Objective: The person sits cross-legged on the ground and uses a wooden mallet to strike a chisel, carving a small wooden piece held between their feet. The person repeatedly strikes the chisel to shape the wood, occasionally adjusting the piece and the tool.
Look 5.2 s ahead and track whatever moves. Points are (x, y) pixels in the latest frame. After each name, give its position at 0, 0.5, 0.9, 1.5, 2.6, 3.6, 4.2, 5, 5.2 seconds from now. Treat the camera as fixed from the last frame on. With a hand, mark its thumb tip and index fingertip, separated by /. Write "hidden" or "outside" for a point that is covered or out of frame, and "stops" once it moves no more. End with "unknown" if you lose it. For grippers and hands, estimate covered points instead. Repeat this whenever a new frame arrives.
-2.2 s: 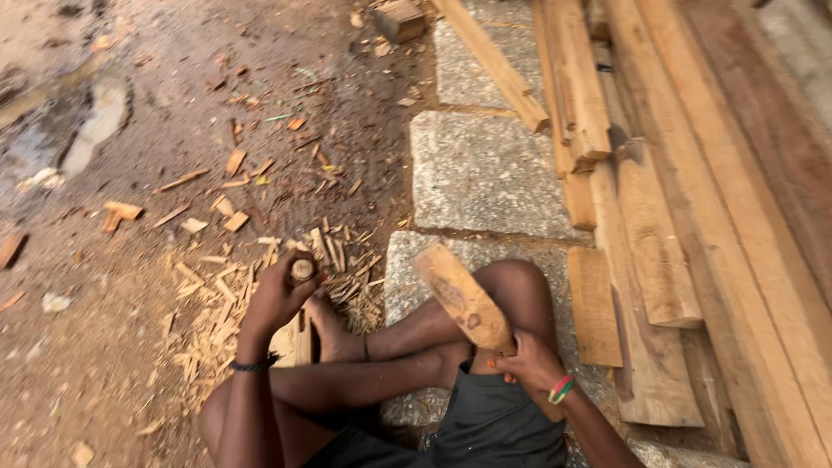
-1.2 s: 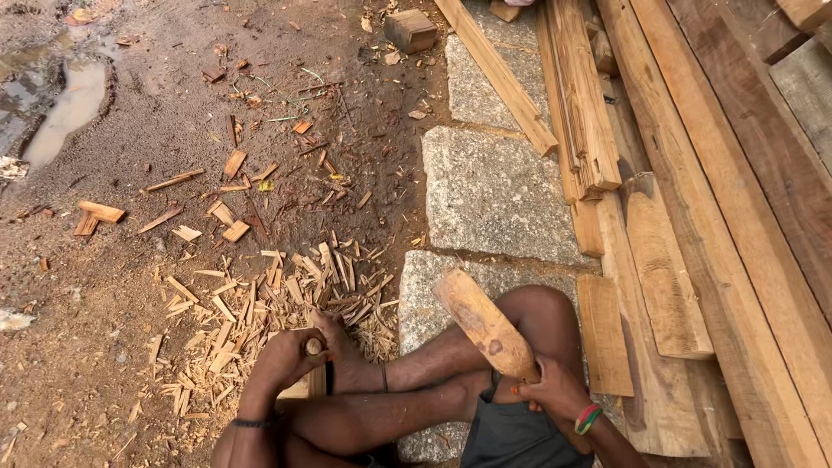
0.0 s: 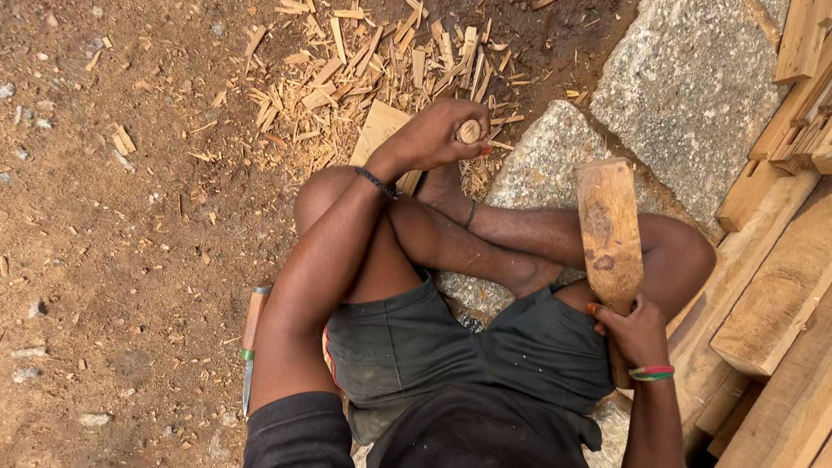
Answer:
wooden mallet: (614, 260) (609, 264) (607, 262) (599, 261) stops
wide flat chisel with wooden handle: (467, 133) (453, 102) (459, 86) (454, 104) (483, 132) (477, 141) (485, 145) (487, 141) (491, 139)
left hand: (488, 150)/(477, 138) (488, 101)/(473, 99) (489, 88)/(473, 86) (489, 107)/(473, 106) (502, 162)/(492, 141) (489, 170)/(491, 145) (494, 175)/(497, 157) (502, 166)/(507, 139) (503, 166)/(506, 144)

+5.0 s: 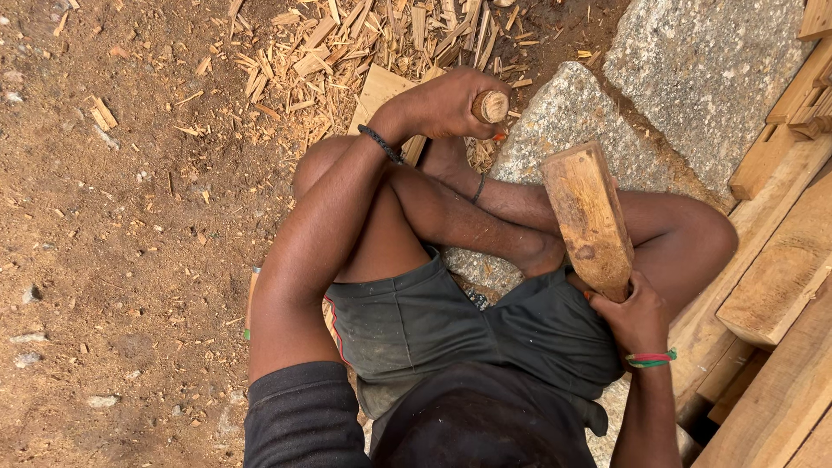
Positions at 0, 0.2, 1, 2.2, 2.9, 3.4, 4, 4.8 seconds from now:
wooden mallet: (597, 241) (596, 238) (723, 194) (603, 117) (760, 173) (662, 122) (506, 153) (533, 166)
wide flat chisel with wooden handle: (486, 108) (491, 105) (484, 109) (479, 99) (468, 96) (451, 93) (452, 82) (453, 66)
left hand: (502, 136)/(508, 105) (503, 135)/(506, 111) (496, 138)/(502, 109) (483, 131)/(486, 107) (480, 128)/(472, 118) (467, 124)/(462, 112) (459, 123)/(466, 92) (491, 86)/(471, 77)
right hand: (591, 294)/(615, 273) (591, 292)/(614, 272) (607, 216)/(660, 204) (561, 178)/(596, 165) (680, 154)/(708, 150) (595, 173)/(648, 156) (515, 209)/(547, 173) (514, 220)/(524, 218)

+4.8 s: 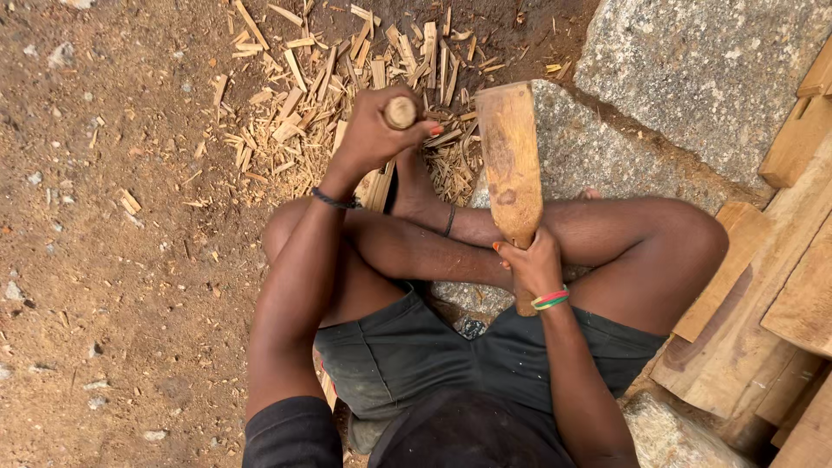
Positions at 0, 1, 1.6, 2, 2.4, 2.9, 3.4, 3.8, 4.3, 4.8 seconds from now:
wooden mallet: (515, 186) (458, 204) stops
wide flat chisel with wooden handle: (399, 114) (444, 151) (457, 144) (455, 148) (459, 153) (458, 139) (453, 136) (450, 140) (445, 145) (447, 139)
left hand: (438, 126)/(419, 121) (450, 193)/(456, 163) (470, 172)/(473, 129) (461, 175)/(468, 129) (462, 181)/(473, 137) (465, 169)/(471, 129) (465, 168)/(466, 122) (454, 162)/(451, 137) (451, 173)/(456, 145) (450, 169)/(461, 125)
right hand: (499, 243)/(510, 239) (461, 180)/(473, 158) (505, 195)/(513, 184) (523, 197)/(530, 190) (523, 198)/(527, 192) (522, 174)/(526, 171) (474, 110)/(487, 94) (344, 104)/(395, 109) (352, 97)/(369, 81) (354, 114)/(374, 78)

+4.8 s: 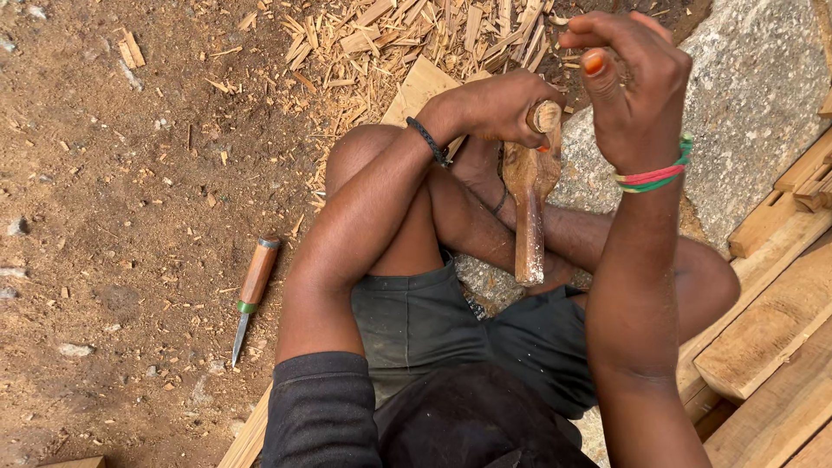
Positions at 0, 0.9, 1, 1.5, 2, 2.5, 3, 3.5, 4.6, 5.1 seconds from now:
wide flat chisel with wooden handle: (543, 118) (530, 113) (525, 117) (512, 118) hidden hidden hidden (482, 80) (488, 115) (463, 85)
left hand: (537, 150)/(560, 109) (535, 147)/(550, 113) (530, 148)/(542, 118) (519, 147)/(541, 109) (496, 139)/(507, 107) (494, 145)/(511, 118) (479, 133)/(480, 114) (505, 112)/(494, 105) (504, 142)/(499, 121) (489, 113)/(476, 98)
right hand: (595, 65)/(578, 30) (630, 78)/(595, 41) (772, 76)/(668, 19) (579, 64)/(541, 51) (503, 31)/(509, 56) (463, 45)/(498, 72) (475, 72)/(488, 94) (619, 119)/(586, 106) (788, 97)/(676, 30) (660, 41)/(578, 44)

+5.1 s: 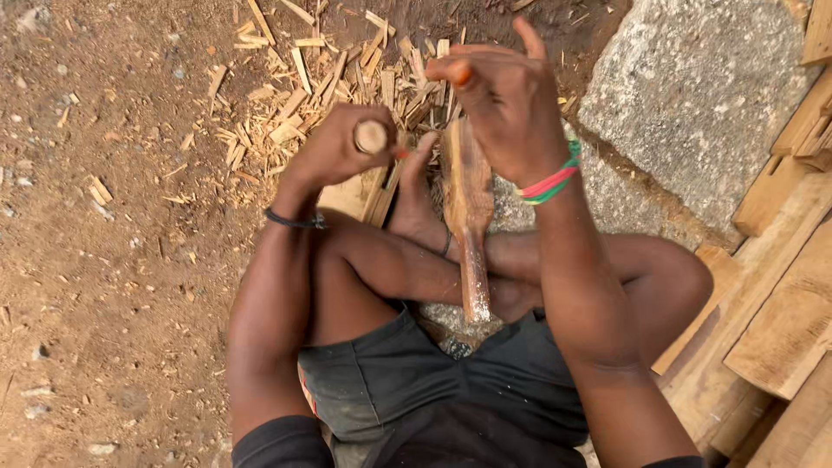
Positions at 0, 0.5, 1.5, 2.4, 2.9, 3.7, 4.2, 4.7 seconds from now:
wide flat chisel with wooden handle: (370, 138) (382, 152) hidden hidden hidden (389, 151) (422, 151) hidden
left hand: (403, 156)/(388, 145) (424, 177)/(412, 165) (415, 185)/(416, 161) (424, 185)/(429, 157) (420, 186)/(422, 167) (422, 172)/(409, 158) (446, 174)/(441, 154) (424, 185)/(424, 162)
right hand: (468, 78)/(437, 83) (478, 145)/(446, 119) (340, 123)/(393, 124) (329, 128)/(368, 126) (353, 137)/(374, 137) (494, 155)/(468, 150) (518, 130)/(493, 108) (361, 124)/(382, 117)

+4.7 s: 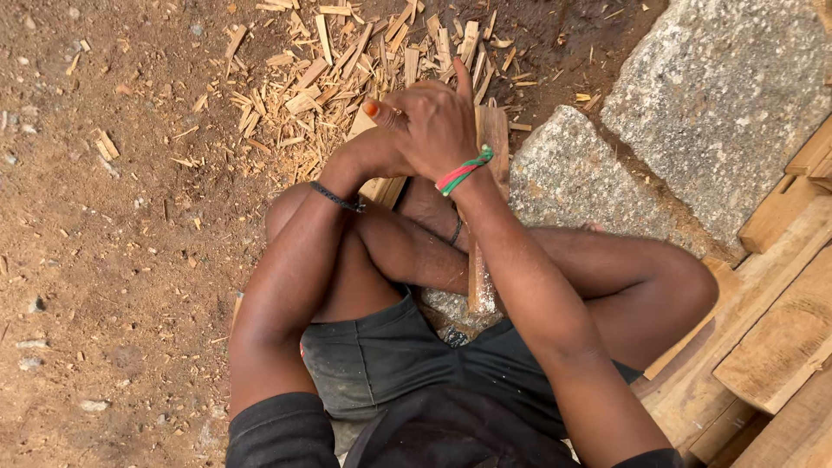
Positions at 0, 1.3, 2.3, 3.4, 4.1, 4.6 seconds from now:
wooden mallet: (493, 175) (493, 175) (500, 192) (493, 189) (539, 175) (553, 240)
narrow chisel with green band: (231, 339) (231, 339) (144, 235) (491, 101) (423, 82) (524, 182)
left hand: (429, 177)/(431, 155) (215, 230)/(172, 223) (219, 182)/(105, 151) (504, 126)/(493, 96) (465, 95)/(447, 86) (522, 180)/(534, 168)
right hand: (374, 111)/(394, 106) (531, 182)/(536, 176) (487, 219)/(516, 203) (481, 215)/(517, 179) (529, 221)/(546, 185) (524, 279)/(533, 267)

